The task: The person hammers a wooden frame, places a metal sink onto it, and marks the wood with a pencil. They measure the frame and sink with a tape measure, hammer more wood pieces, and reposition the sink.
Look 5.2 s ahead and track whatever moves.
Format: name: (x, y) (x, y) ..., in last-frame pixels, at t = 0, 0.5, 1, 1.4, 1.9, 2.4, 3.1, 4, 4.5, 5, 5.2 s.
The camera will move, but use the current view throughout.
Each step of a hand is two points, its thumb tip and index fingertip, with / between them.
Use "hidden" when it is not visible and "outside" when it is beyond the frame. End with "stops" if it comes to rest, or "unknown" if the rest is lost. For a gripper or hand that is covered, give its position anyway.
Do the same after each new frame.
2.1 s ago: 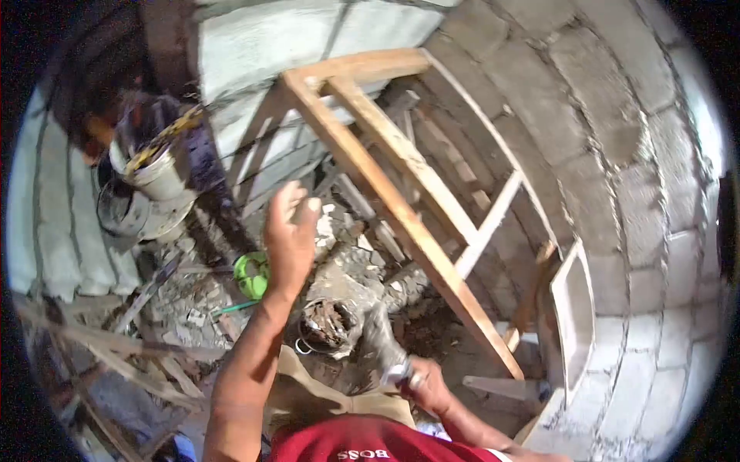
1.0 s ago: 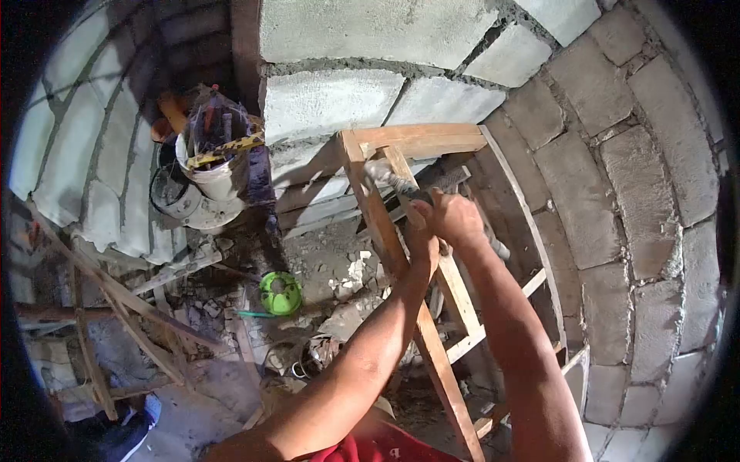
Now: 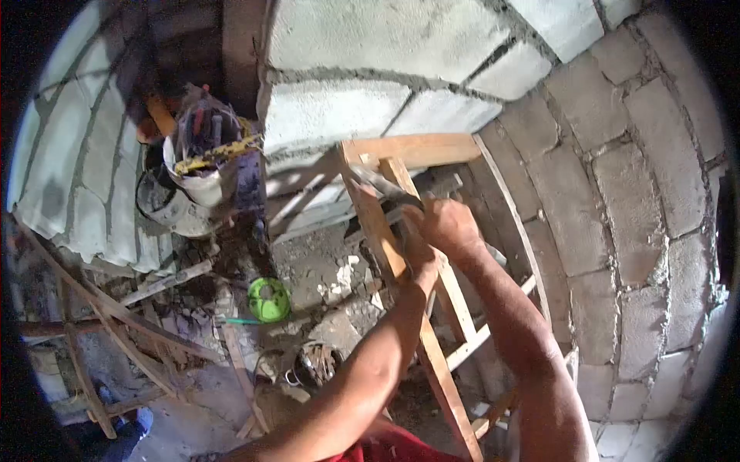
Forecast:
claw hammer: (405, 201) (409, 199) (413, 198) (426, 204) (438, 191) (436, 192) (453, 180) (446, 182) (441, 168) (455, 181) (481, 165)
left hand: (431, 222)/(423, 217) (438, 222)/(424, 213) (444, 228)/(426, 217) (450, 232)/(428, 219) (446, 238)/(430, 228) (444, 236)/(425, 231) (440, 235)/(432, 234) (444, 234)/(424, 229) (440, 236)/(425, 237) (438, 237)/(422, 235) (439, 219)/(433, 227)
right hand: (405, 214)/(426, 209) (407, 209)/(432, 207) (411, 207)/(435, 211) (422, 211)/(446, 209) (442, 194)/(448, 209) (439, 191)/(442, 204) (453, 184)/(453, 207) (447, 186)/(449, 213) (445, 175)/(448, 201) (458, 187)/(458, 213) (482, 175)/(475, 204)

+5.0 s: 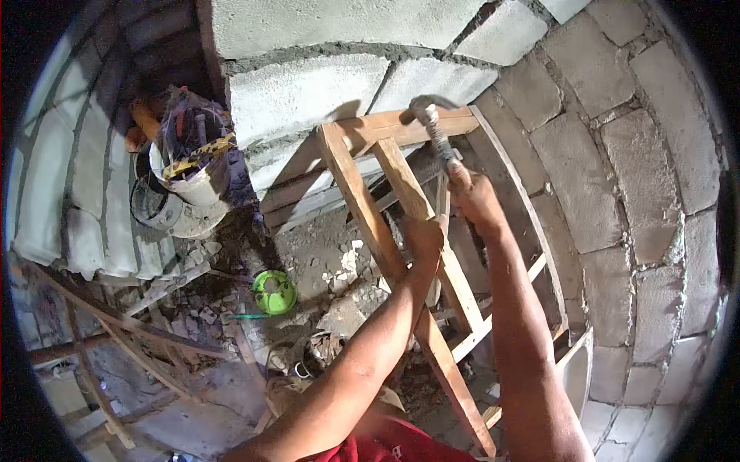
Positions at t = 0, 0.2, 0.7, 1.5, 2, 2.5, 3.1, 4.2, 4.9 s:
claw hammer: (447, 157) (474, 137) (491, 195) (541, 344) (507, 360) (526, 364) (581, 320) (563, 348) (501, 362)
left hand: (437, 219)/(419, 217) (435, 201)/(429, 209) (435, 204)/(431, 212) (441, 202)/(434, 212) (435, 199)/(431, 206) (439, 197)/(432, 208) stops
right hand: (451, 164)/(454, 193) (477, 149)/(471, 182) (495, 205)/(493, 234) (537, 358)/(531, 359) (502, 382)/(508, 366) (521, 381)/(525, 365) (578, 337)/(580, 321) (550, 363)/(556, 352) (497, 374)/(498, 377)

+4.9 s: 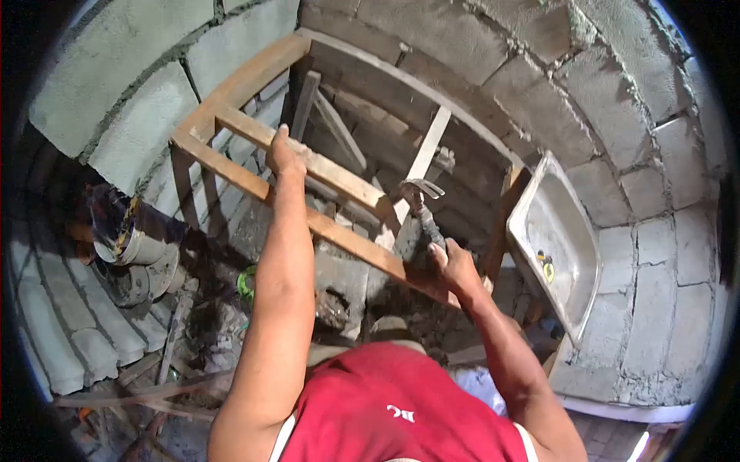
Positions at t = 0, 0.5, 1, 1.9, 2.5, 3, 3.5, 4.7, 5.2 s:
claw hammer: (432, 231) (420, 245) (359, 162) (241, 137) (235, 84) (321, 115) (538, 340) (505, 324) (505, 324)
stainless steel sink: (555, 245) (555, 245) (555, 245) (555, 245) (555, 245) (555, 245) (555, 245) (578, 266) (586, 264)
left hand: (285, 125)/(287, 137) (280, 126)/(283, 135) (283, 128)/(285, 135) (281, 128)/(283, 139) (282, 131)/(284, 141) (287, 129)/(292, 136) (282, 123)/(277, 136) (525, 228)/(516, 219) (476, 219)/(465, 195)
right hand: (432, 245)/(443, 248) (425, 262)/(433, 265) (370, 191)/(375, 177) (247, 145)/(258, 135) (237, 92)/(251, 100) (326, 141)/(332, 152) (534, 359)/(542, 351) (589, 311)/(593, 311) (592, 301)/(585, 298)

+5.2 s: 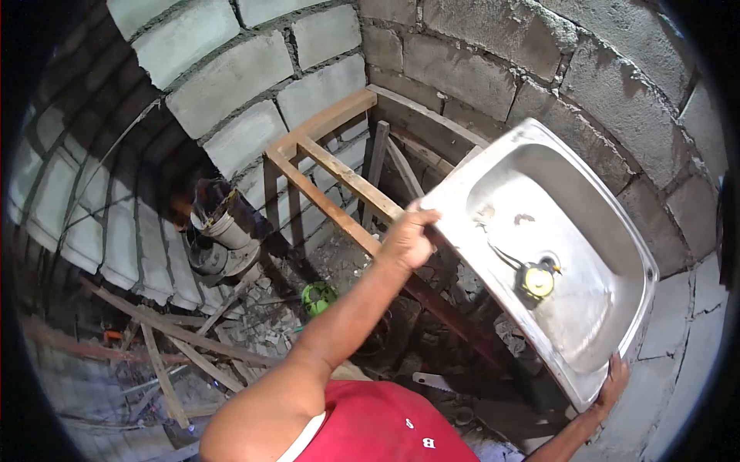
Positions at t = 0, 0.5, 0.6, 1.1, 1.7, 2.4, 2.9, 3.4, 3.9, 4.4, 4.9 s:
stainless steel sink: (546, 254) (536, 238) (542, 228) (437, 142) (383, 141) (375, 150) stops
left hand: (439, 212)/(438, 196) (422, 188)/(432, 178) (423, 169)/(436, 162) (313, 91)/(319, 86) (302, 130)/(305, 125) (296, 127)/(284, 125) (329, 156)/(331, 150) (327, 176)/(331, 147) stops
right hand: (617, 354)/(612, 353) (652, 359)/(643, 362) (669, 353)/(658, 353) (571, 211)/(560, 211) (445, 177)/(444, 179) (425, 184)/(452, 192) (427, 185)/(445, 187) (426, 186)/(445, 188) (431, 189)/(442, 191) (426, 185)/(440, 188) (432, 187)/(447, 194)

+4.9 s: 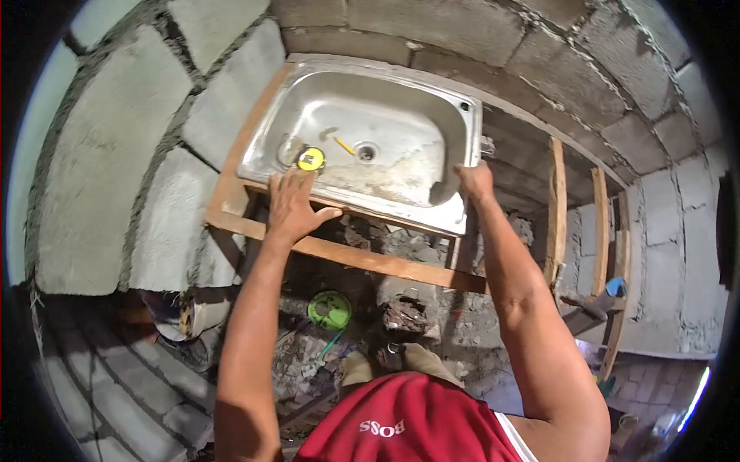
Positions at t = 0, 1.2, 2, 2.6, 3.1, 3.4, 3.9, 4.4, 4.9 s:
yellow and black tape measure: (310, 159) (310, 159) (310, 159) (310, 159) (312, 165) (317, 170) (300, 152) (434, 375) (414, 398)
left hand: (335, 211)/(314, 171) (412, 232)/(381, 193) (356, 245)/(338, 231) (358, 245)/(337, 231) (316, 154)/(299, 140) (319, 175)/(313, 157) (261, 136)/(301, 122) (457, 395)/(437, 356) (437, 428)/(408, 377)
right hand: (457, 166)/(470, 167) (455, 160)/(465, 161) (458, 154)/(467, 161) (478, 267)/(482, 263) (480, 257)/(482, 256) (481, 252)/(486, 250) (487, 253)/(487, 252) (476, 320)/(472, 313) (450, 361)/(450, 357)

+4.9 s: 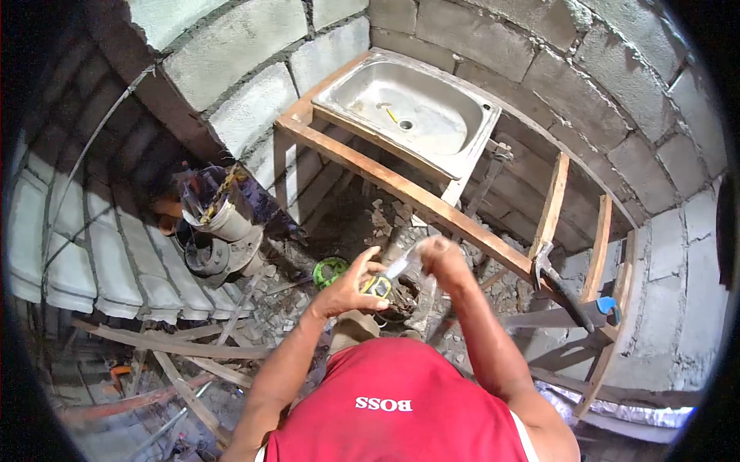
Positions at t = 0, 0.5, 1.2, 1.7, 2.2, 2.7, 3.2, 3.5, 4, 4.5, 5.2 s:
yellow and black tape measure: (376, 289) (371, 291) (375, 272) (342, 273) (371, 281) (393, 256) (392, 279) (406, 271) (439, 237) (444, 174) (423, 143)
left hand: (384, 307)/(377, 250) (381, 293)/(381, 275) (389, 271)/(388, 261) (352, 265)/(355, 250) (380, 279)/(381, 259) (406, 255)/(390, 226) (408, 267)/(408, 261) (420, 252)/(419, 247) (410, 201)/(405, 198) (319, 145)/(321, 154) (353, 129)/(362, 116)
right hand: (418, 247)/(419, 250) (458, 192)/(462, 192) (452, 196)/(458, 196) (457, 164)/(460, 165) (430, 202)/(428, 209) (406, 243)/(406, 248) (452, 198)/(452, 201) (448, 204)/(446, 211) (453, 227)/(443, 215) (430, 166)/(449, 148) (409, 137)/(420, 134)

